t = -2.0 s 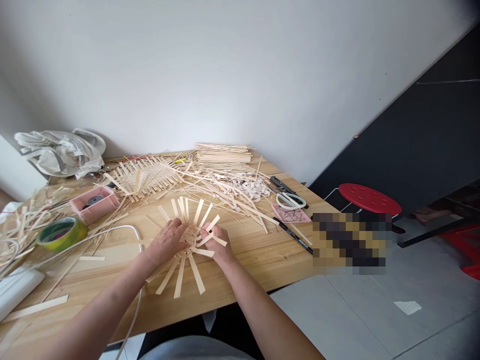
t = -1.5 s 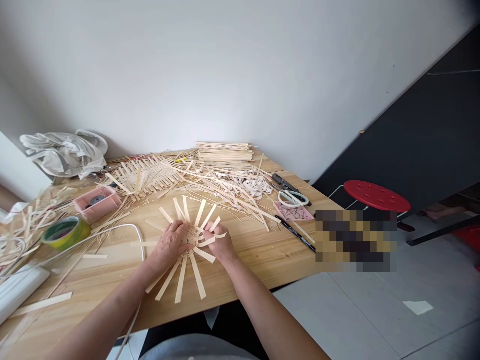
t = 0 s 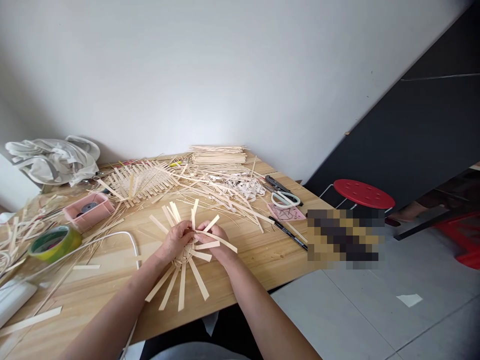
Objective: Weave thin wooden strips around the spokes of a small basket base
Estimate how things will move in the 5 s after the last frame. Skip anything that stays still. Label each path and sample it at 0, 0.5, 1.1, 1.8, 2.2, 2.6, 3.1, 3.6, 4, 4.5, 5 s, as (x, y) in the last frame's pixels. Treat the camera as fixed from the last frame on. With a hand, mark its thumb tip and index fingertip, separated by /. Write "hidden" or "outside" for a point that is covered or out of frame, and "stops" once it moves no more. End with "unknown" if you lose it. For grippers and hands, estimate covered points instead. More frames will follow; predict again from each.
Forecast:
thin wooden weaving strip: (216, 237) (220, 231) (205, 229) (199, 224) (204, 211) (219, 219) (219, 241) (223, 255) (219, 263) (218, 234) (207, 220)
left hand: (194, 232)/(195, 234) (196, 233)/(191, 233) (193, 229)/(190, 232) (193, 228)/(191, 229) (192, 229)/(194, 230) (190, 232)/(197, 224) (193, 233)/(192, 236) (192, 234)/(192, 235) (191, 232)/(191, 234) (192, 232)/(191, 232) (192, 232)/(195, 227)
right hand: (197, 235)/(199, 232) (205, 232)/(206, 224) (202, 224)/(204, 224) (194, 229)/(198, 229) (198, 230)/(192, 232) (206, 227)/(196, 227) (207, 250)/(199, 236) (232, 217)/(221, 212) (224, 263)/(207, 252) (219, 236)/(217, 232) (207, 208)/(210, 212)

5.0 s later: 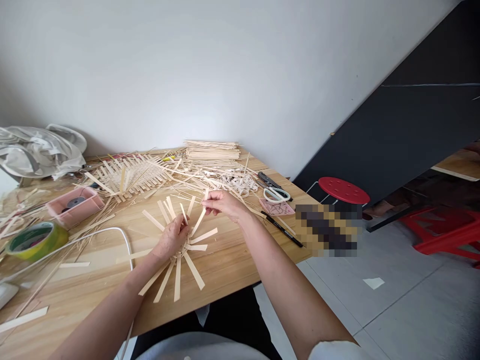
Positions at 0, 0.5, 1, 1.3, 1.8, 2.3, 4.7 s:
woven basket base with radiating spokes: (180, 245) (179, 246) (179, 246) (179, 245) (179, 247) (179, 247) (206, 227)
thin wooden weaving strip: (202, 215) (187, 225) (190, 227) (205, 223) (211, 241) (210, 246) (244, 204)
left hand: (187, 227)/(189, 222) (186, 226)/(187, 226) (187, 227)/(189, 222) (186, 227)/(190, 220) (187, 227)/(190, 218) (187, 227)/(190, 220) (174, 215)/(182, 211)
right hand: (202, 203)/(205, 207) (179, 210)/(189, 217) (198, 235)/(202, 240) (220, 223)/(217, 227) (212, 245)/(215, 240) (211, 235)/(202, 238) (224, 204)/(221, 214)

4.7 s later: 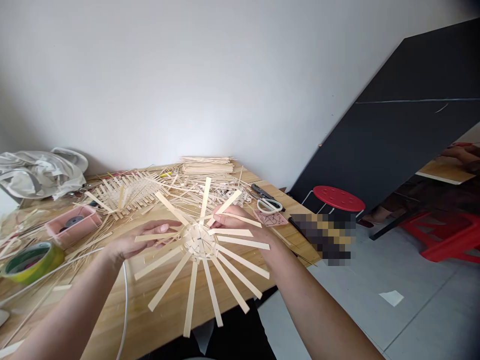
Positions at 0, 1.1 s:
left hand: (169, 229)/(177, 225) (182, 240)/(186, 233)

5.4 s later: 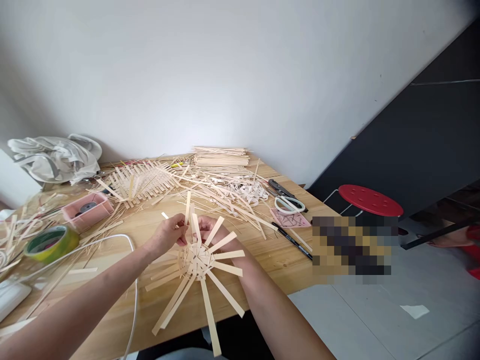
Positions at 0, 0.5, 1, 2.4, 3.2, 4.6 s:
woven basket base with radiating spokes: (197, 259) (200, 259) (200, 258) (201, 262) (200, 263) (196, 247)
left hand: (189, 227)/(187, 227) (197, 234)/(196, 231) (195, 229)/(191, 230) (204, 236)/(201, 234) (202, 231)/(198, 232) (191, 223)/(189, 229)

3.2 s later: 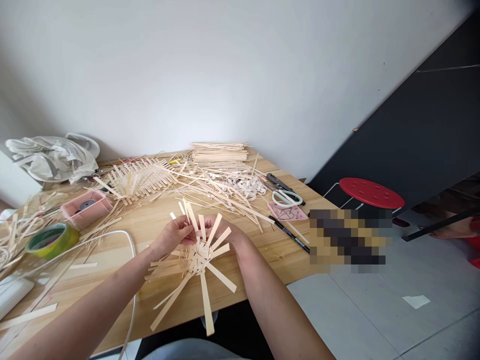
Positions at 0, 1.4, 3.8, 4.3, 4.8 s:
woven basket base with radiating spokes: (197, 257) (192, 242) (190, 235) (190, 240) (196, 244)
left hand: (198, 226)/(195, 227) (187, 218)/(185, 224) (184, 216)/(189, 218) (190, 223)/(192, 219) (191, 220)/(188, 221)
right hand: (196, 235)/(193, 235) (198, 225)/(194, 223) unknown

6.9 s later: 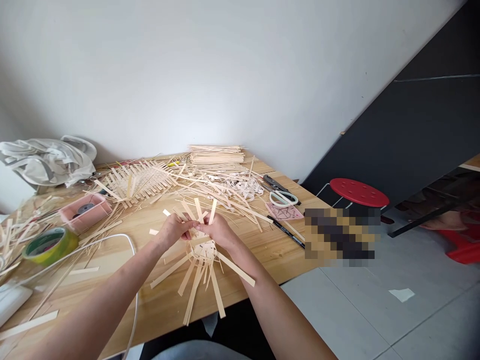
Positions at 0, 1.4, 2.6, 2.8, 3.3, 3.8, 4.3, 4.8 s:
woven basket base with radiating spokes: (203, 248) (209, 242) (201, 241) (202, 239) (202, 232) (199, 236) (195, 231) (195, 215)
left hand: (202, 223)/(195, 228) (201, 220)/(196, 226) (197, 222)/(195, 221) (183, 215)/(182, 208) (159, 223)/(162, 214) (188, 242)/(194, 227) (185, 224)/(188, 230) (188, 210)/(193, 208)

